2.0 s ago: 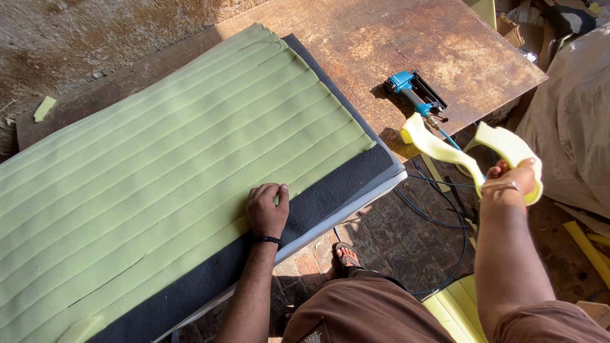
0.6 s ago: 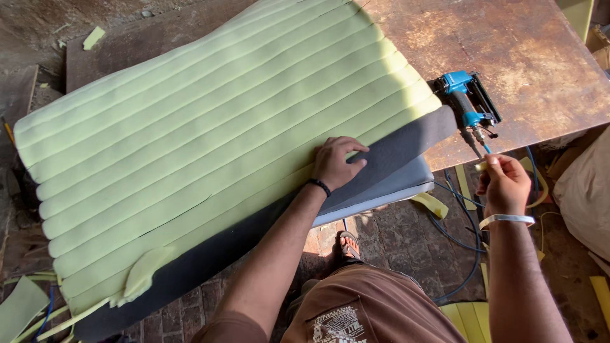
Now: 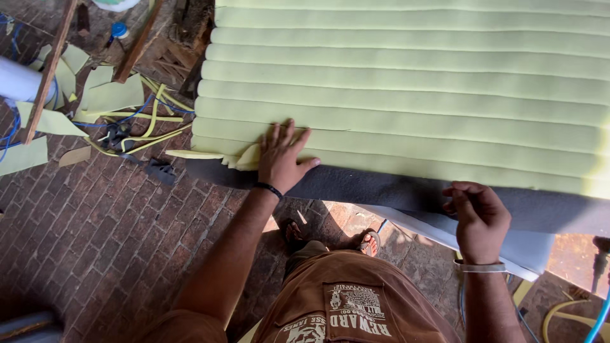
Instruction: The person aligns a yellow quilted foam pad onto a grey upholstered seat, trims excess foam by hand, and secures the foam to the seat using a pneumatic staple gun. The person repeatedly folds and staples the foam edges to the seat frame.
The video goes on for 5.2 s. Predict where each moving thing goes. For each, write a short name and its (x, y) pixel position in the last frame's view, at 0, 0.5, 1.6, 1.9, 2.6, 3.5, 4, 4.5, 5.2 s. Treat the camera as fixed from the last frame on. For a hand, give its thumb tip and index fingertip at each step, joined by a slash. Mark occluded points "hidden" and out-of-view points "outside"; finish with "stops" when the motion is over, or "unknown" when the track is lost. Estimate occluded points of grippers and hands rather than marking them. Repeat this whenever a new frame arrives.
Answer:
yellow quilted foam pad with grey border: (410, 86) (440, 64) (421, 78) (417, 79) (410, 79) (398, 72) (411, 71) (404, 70) (410, 72)
ragged yellow foam strip with thin tail: (243, 158) (294, 158) (301, 219) hidden hidden hidden hidden hidden hidden
small yellow foam scrap: hidden hidden hidden hidden (311, 163) (300, 157) (189, 259) stops
left hand: (317, 159)/(304, 126) (363, 164)/(372, 149) (312, 165)/(312, 162) (299, 170)/(302, 168) (288, 171)/(296, 167) (289, 162)/(284, 156) (295, 165)/(294, 163) (217, 168)/(227, 164) (293, 160)/(294, 159)
right hand: (459, 192)/(458, 185) (367, 168)/(383, 133) (315, 165)/(312, 145) (316, 167)/(314, 149) (318, 165)/(315, 148) (319, 162)/(320, 156) stops

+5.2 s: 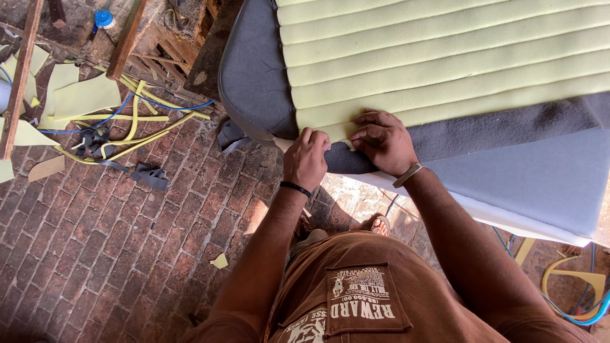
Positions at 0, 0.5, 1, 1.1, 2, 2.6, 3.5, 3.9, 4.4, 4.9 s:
yellow quilted foam pad with grey border: (453, 40) (454, 38) (466, 37) (468, 33) (466, 49) (464, 50) (453, 54) stops
left hand: (321, 145)/(323, 143) (241, 159)/(238, 171) (264, 146)/(258, 150) (297, 138)/(294, 134) (373, 149)/(372, 151) (372, 146)/(368, 147) (366, 138)/(363, 139) (350, 146)/(346, 145) (350, 151)/(344, 151) (356, 150)/(363, 144)
right hand: (353, 143)/(353, 138) (358, 141)/(356, 138) (399, 125)/(394, 114) (412, 122)/(408, 111) (410, 126)/(407, 120) stops

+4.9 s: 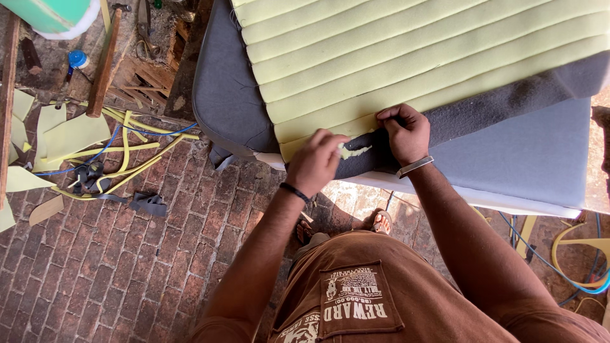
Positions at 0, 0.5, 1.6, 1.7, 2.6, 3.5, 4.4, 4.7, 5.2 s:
yellow quilted foam pad with grey border: (419, 43) (423, 40) (432, 37) (431, 35) (431, 37) (429, 36) (428, 37) (432, 34) (437, 31)
left hand: (338, 151)/(344, 144) (344, 157)/(337, 158) (333, 152)/(330, 149) (345, 151)/(345, 144) (344, 128)/(342, 126) (327, 108)/(328, 120) (308, 161)/(300, 156) (320, 149)/(313, 147) (314, 140)/(308, 141)
right hand: (387, 119)/(382, 117) (389, 119)/(382, 116) (390, 117)/(384, 114) (390, 117)/(384, 115) (380, 129)/(381, 126) (394, 113)/(396, 125) (361, 150)/(363, 145) (367, 141)/(370, 135) (385, 121)/(385, 128)

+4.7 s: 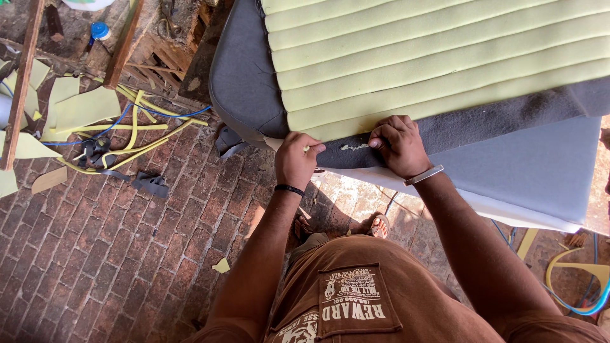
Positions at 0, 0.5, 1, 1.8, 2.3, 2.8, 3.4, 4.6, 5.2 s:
yellow quilted foam pad with grey border: (443, 43) (448, 41) (449, 40) (448, 34) (448, 32) (455, 27) (428, 37) (433, 42) (438, 23)
left hand: (324, 145)/(317, 143) (318, 136)/(312, 137) (342, 148)/(343, 147) (291, 138)/(292, 138) (316, 138)/(315, 142) (283, 146)/(286, 153) (256, 162)/(261, 164) (325, 179)/(326, 178) (204, 126)/(218, 118)
right hand: (370, 142)/(373, 137) (390, 124)/(389, 131) (392, 125)/(393, 136) (391, 124)/(395, 140) (401, 118)/(402, 127) (417, 111)/(410, 122) (358, 130)/(354, 135) (342, 194)/(343, 185) (493, 120)/(520, 103)

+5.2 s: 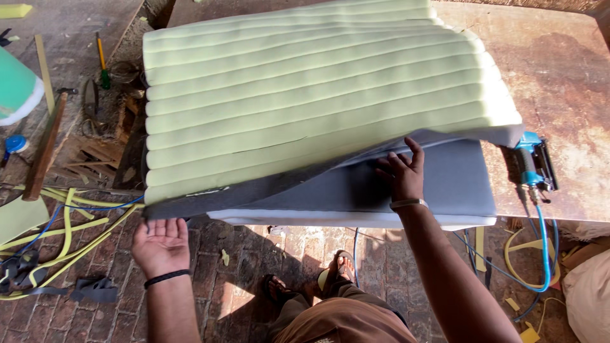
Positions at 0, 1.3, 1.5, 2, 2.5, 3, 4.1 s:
yellow quilted foam pad with grey border: (324, 95) (366, 89) (362, 88) (429, 113) (380, 86) (395, 56) (393, 64)
left hand: (139, 219)/(153, 208) (287, 134)/(260, 115) (316, 151)/(288, 133) (351, 159)/(340, 130) (280, 140)/(270, 115) (253, 108)/(241, 87) (349, 127)/(339, 95)
right hand: (391, 156)/(406, 138) (489, 158)/(496, 157) (488, 169)/(492, 164) (483, 202)/(490, 195) (400, 162)/(399, 162) (410, 100)/(419, 98) (529, 162)/(533, 166)

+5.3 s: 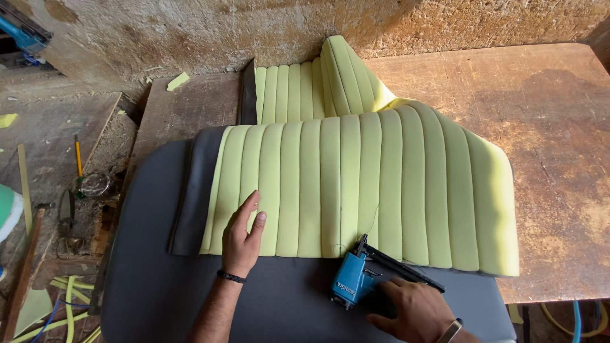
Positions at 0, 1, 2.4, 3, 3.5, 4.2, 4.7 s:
yellow quilted foam pad with grey border: (353, 162) (328, 148) (317, 136) (317, 130) (311, 150) (309, 159) (300, 172)
left hand: (264, 212)/(256, 192) (242, 156)/(230, 155) (200, 195)/(182, 173) (200, 172)/(181, 157) (211, 172)/(196, 150) (212, 211)/(210, 210) (202, 216)/(211, 212)
right hand: (374, 315)/(378, 284) (366, 117)/(395, 76) (426, 146)/(462, 125) (405, 108)/(435, 74) (257, 231)/(243, 207) (296, 207)/(281, 201) (228, 234)/(222, 214)

